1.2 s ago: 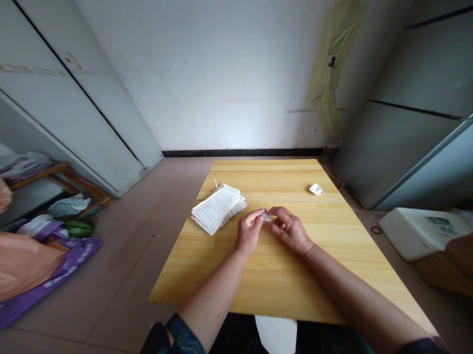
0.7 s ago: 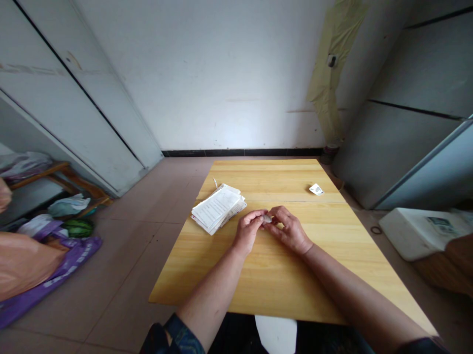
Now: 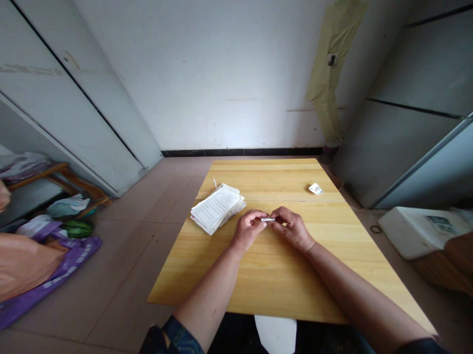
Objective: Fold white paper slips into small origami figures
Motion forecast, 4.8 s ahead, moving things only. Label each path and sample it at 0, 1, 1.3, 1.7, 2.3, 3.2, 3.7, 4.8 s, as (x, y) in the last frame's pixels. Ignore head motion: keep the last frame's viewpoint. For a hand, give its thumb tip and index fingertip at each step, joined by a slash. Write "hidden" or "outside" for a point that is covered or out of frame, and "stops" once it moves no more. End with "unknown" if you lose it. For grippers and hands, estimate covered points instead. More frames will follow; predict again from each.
left hand: (266, 223)/(268, 217) (268, 223)/(267, 230) (268, 224)/(270, 228) (272, 224)/(269, 225) (268, 219)/(267, 227) (272, 226)/(269, 230) stops

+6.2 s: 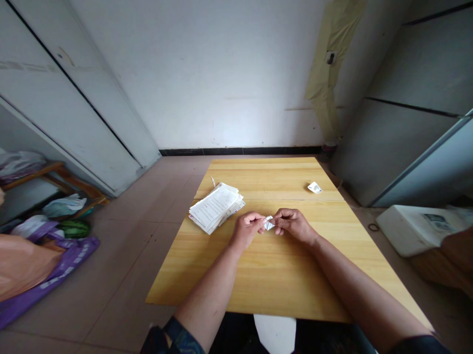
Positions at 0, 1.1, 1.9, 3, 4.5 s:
small folded white paper boat: (268, 222) (268, 221) (267, 220) (268, 218) (265, 212)
left hand: (266, 219)/(266, 224) (266, 217)/(267, 219) (262, 215)/(261, 217) (260, 213)/(258, 214) (254, 209)/(252, 211)
right hand: (273, 220)/(274, 224) (272, 219)/(274, 222) (273, 219)/(275, 219) (275, 216)/(278, 217) (277, 214)/(279, 215)

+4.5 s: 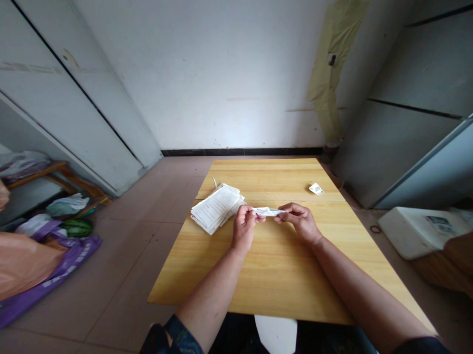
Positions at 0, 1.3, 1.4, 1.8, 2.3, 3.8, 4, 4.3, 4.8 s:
left hand: (256, 210)/(254, 212) (259, 211)/(256, 213) (259, 211)/(256, 212) (260, 211)/(256, 213) (271, 218)/(270, 218) (267, 218)/(274, 222) (266, 217)/(274, 221) (267, 218)/(267, 219) (268, 222)/(268, 228)

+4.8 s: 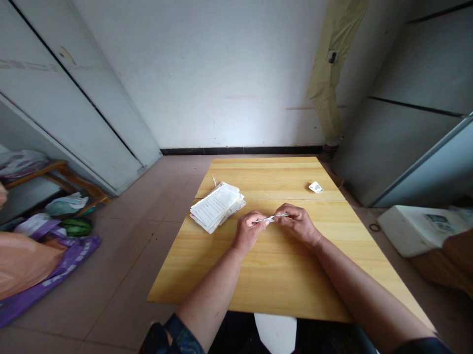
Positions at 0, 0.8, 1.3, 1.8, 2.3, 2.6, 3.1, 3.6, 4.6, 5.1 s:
small folded white paper boat: (270, 219) (269, 216) (268, 218) (267, 219) (267, 219) (268, 219) (271, 221) (270, 220) (267, 216) (282, 202)
left hand: (268, 221)/(268, 226) (268, 221)/(266, 212) (266, 217)/(265, 210) (268, 221)/(267, 211) (266, 220)/(266, 210) (265, 218)/(263, 206) (267, 212)/(261, 209) (269, 217)/(265, 215) (267, 215)/(262, 214) (266, 213)/(260, 212)
right hand: (277, 219)/(275, 220) (275, 224)/(273, 216) (274, 219)/(271, 215) (273, 219)/(269, 216) (273, 216)/(270, 217) (275, 219)/(274, 216) (273, 223)/(273, 214) (271, 222)/(277, 219) (271, 231)/(271, 227) (285, 214)/(286, 213)

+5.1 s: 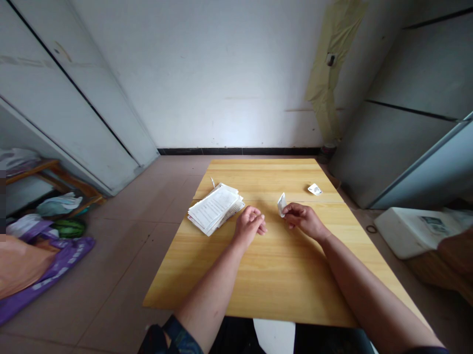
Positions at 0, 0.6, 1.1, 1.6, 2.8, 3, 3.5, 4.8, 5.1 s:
small folded white paper boat: (282, 205) (303, 195) (311, 192) stops
left hand: (266, 215)/(260, 214) (265, 218)/(261, 215) (265, 219)/(260, 215) (265, 219)/(260, 215) (228, 210)/(228, 202) (222, 213)/(217, 203) (219, 211)/(221, 206) (217, 209)/(217, 214) (219, 212)/(219, 217)
right hand: (285, 216)/(285, 215) (303, 204)/(306, 204) (316, 200)/(315, 199) (315, 197)/(317, 197) (269, 213)/(266, 215) (262, 215)/(260, 219) stops

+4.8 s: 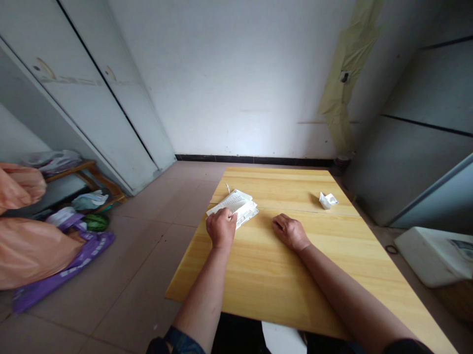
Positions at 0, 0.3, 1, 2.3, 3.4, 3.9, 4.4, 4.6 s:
white printed paper slip: (231, 206) (233, 207) (247, 214) (279, 220) (283, 235) (284, 233) (283, 231) (281, 228)
left hand: (233, 213)/(232, 218) (234, 216)/(234, 221) (233, 217)/(241, 216) (268, 237)/(282, 228) (266, 243)/(284, 241) (272, 242)/(284, 237) stops
right hand: (276, 224)/(273, 227) (276, 224)/(273, 226) (276, 222)/(272, 224) (288, 219)/(292, 219) (292, 225)/(292, 215) (296, 225)/(289, 222) (298, 244)/(286, 235) (293, 238)/(287, 236)

